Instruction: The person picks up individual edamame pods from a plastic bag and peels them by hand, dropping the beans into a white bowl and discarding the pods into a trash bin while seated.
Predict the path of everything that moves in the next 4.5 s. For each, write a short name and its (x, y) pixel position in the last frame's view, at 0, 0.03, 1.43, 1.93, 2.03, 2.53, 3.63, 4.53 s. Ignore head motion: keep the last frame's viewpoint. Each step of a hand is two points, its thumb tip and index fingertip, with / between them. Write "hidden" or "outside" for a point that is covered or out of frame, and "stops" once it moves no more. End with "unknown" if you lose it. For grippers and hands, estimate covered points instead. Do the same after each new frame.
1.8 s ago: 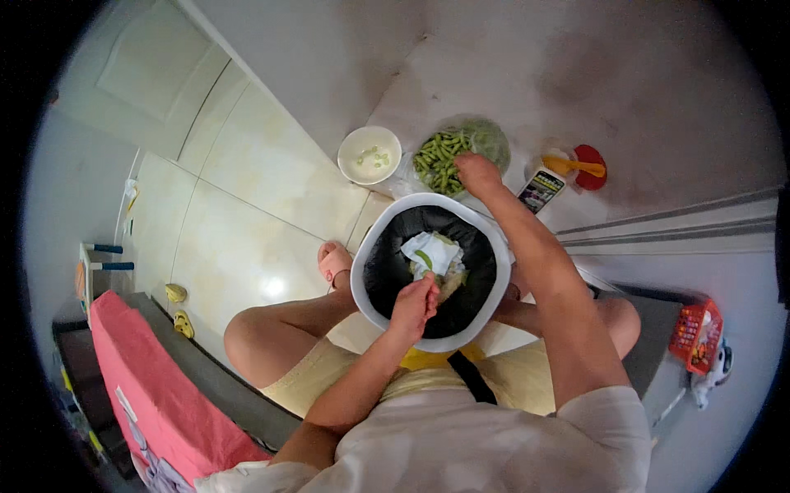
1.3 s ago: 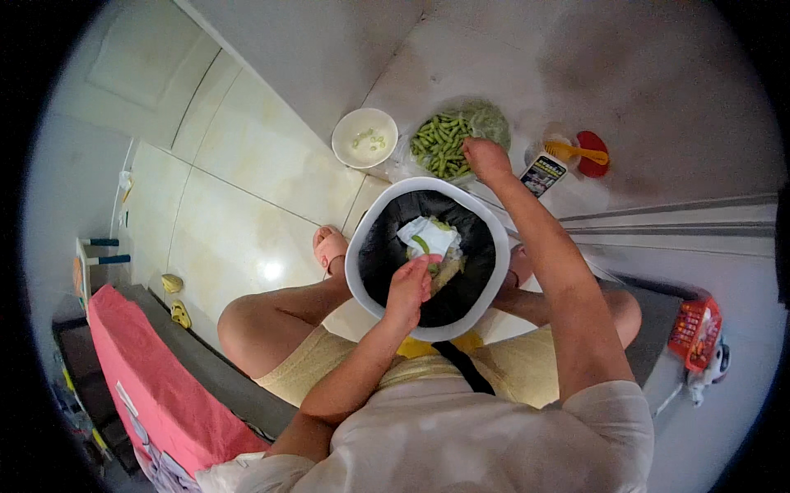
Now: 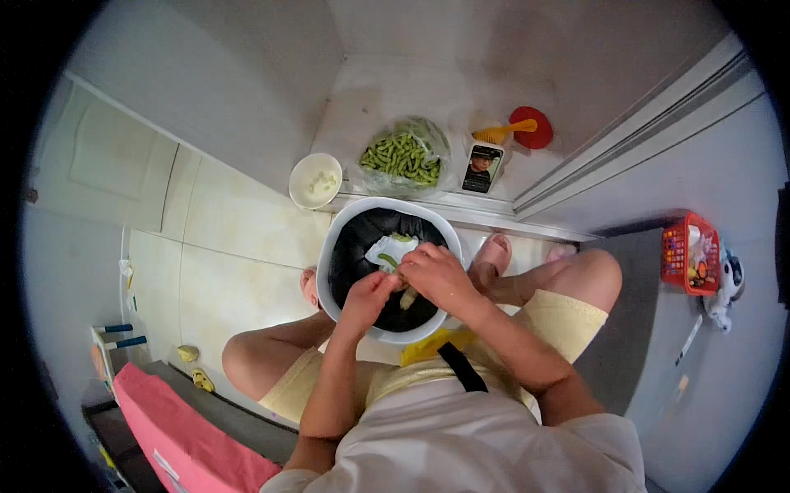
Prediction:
green edamame pod: (397, 274) (398, 274) (396, 279) (390, 287) (391, 292) (394, 294) hidden hidden
left hand: (386, 269)/(395, 282) (390, 275)/(394, 285) (385, 279)/(399, 290) (384, 272)/(396, 284) (386, 273)/(395, 285) (389, 273)/(393, 284) (385, 281)/(402, 284) (399, 275)/(423, 285)
right hand: (411, 277)/(404, 268) (412, 281)/(405, 272) (402, 270)/(404, 278) (394, 272)/(395, 275) (395, 273)/(396, 272) (396, 275)/(395, 279) (406, 184)/(410, 184) (420, 184)/(419, 181)

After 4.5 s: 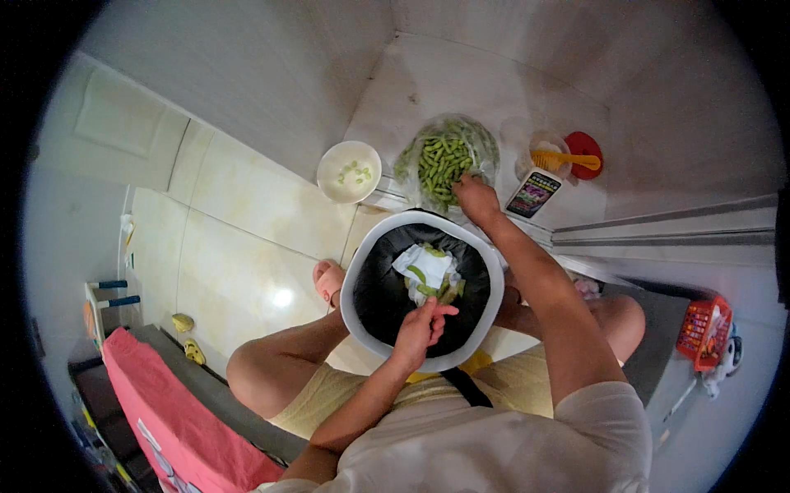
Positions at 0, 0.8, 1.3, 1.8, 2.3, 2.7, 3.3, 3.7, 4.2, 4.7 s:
green edamame pod: hidden (439, 284) (432, 304) (427, 304) (429, 312) (431, 307) (425, 306) (418, 314) (423, 320) (425, 326)
left hand: (430, 297)/(452, 311) (438, 304)/(426, 300) (430, 320)/(417, 317) (427, 318)/(414, 316) (428, 328)/(414, 325) (426, 316)/(425, 328) (423, 308)/(419, 306) (412, 299)/(422, 311) (422, 303)/(432, 315) (426, 312)/(435, 316)
right hand: (460, 194)/(459, 189) (446, 282)/(440, 274) (439, 305)/(439, 307) (436, 304)/(435, 307) (434, 310)/(437, 313) (436, 300)/(440, 307) (430, 300)/(432, 305) (430, 300)/(432, 306) (428, 312)/(435, 315) (434, 304)/(441, 302)

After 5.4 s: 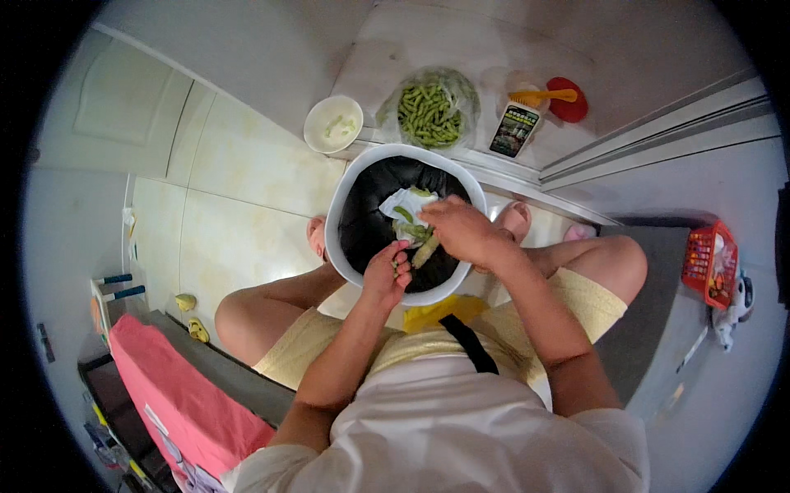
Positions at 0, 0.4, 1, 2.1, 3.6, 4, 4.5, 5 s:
left hand: (398, 240)/(405, 245) (396, 227)/(407, 244) (404, 230)/(423, 240) (417, 251)/(412, 248) (410, 240)/(417, 254) (409, 234)/(414, 248) (406, 229)/(412, 242) (405, 233)/(413, 241)
right hand: (435, 221)/(432, 214) (470, 155)/(473, 156) (473, 138)/(470, 128) (428, 232)/(424, 224) (424, 234)/(424, 240) (413, 227)/(415, 236) stops

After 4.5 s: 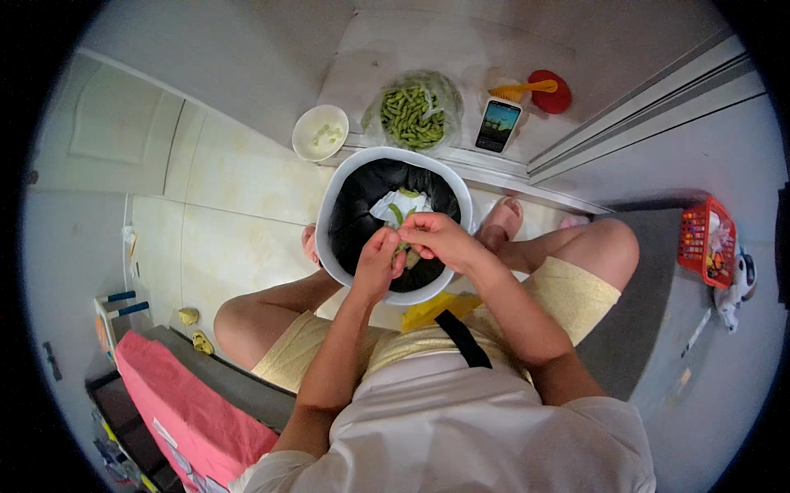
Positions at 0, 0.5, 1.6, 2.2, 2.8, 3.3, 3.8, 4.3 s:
handful of shelled beans: hidden hidden (394, 263) (395, 261) (379, 252) (394, 257) (405, 260) (403, 259)
left hand: (394, 229)/(400, 241) (393, 233)/(401, 240) (397, 238)/(404, 244) (402, 243)/(407, 239) (372, 224)/(380, 240) (386, 228)/(398, 243) (405, 234)/(419, 232) (397, 230)/(416, 242)
right hand: (402, 230)/(403, 236) (399, 230)/(402, 238) (396, 235)/(406, 234) (400, 229)/(410, 228) (426, 159)/(430, 156) (422, 140)/(425, 137) (422, 145)/(425, 146) (415, 147)/(417, 145)

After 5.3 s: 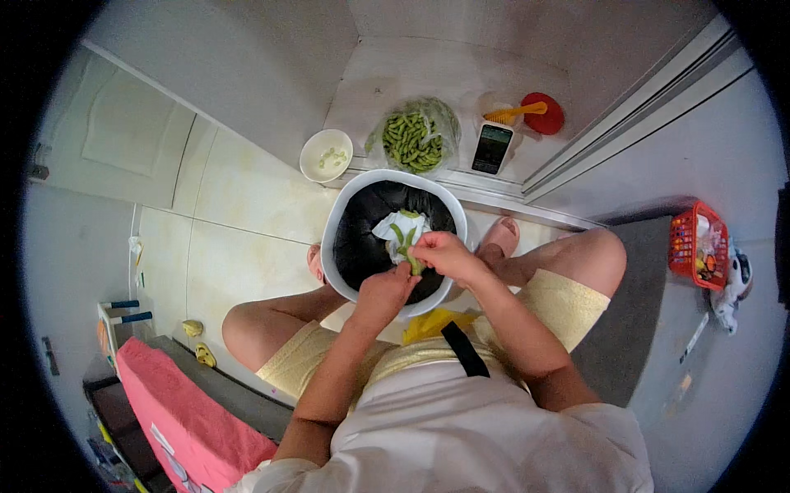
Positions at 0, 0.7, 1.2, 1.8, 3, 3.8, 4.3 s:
green edamame pod: (413, 261) (405, 262) (405, 262) (399, 264) (394, 259) (387, 253) (395, 253)
left hand: (414, 276)/(404, 272) (404, 277)/(394, 273) (405, 276)/(398, 282) (394, 253)/(404, 266) (401, 260)/(399, 262) (387, 256)/(396, 264) (399, 259)/(404, 258)
right hand: (410, 246)/(417, 255) (412, 261)/(413, 264) (406, 257)/(410, 261) (407, 250)/(415, 256) (406, 255)/(412, 265) (394, 258)/(395, 270) (401, 250)/(411, 260)

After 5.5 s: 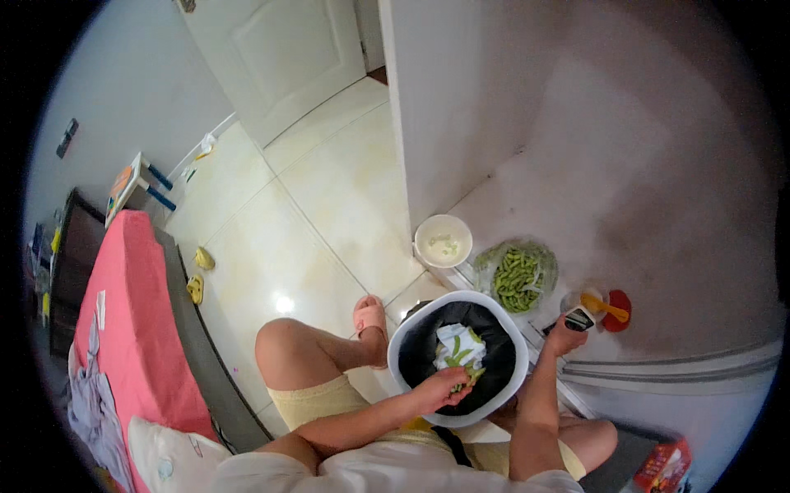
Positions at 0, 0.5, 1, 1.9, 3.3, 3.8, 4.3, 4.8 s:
right hand: (563, 312)/(584, 326) (567, 316)/(589, 328) (565, 315)/(589, 330) (573, 335)/(589, 344) (566, 325)/(587, 339) (564, 316)/(589, 332) (571, 318)/(593, 332) (572, 324)/(597, 338)

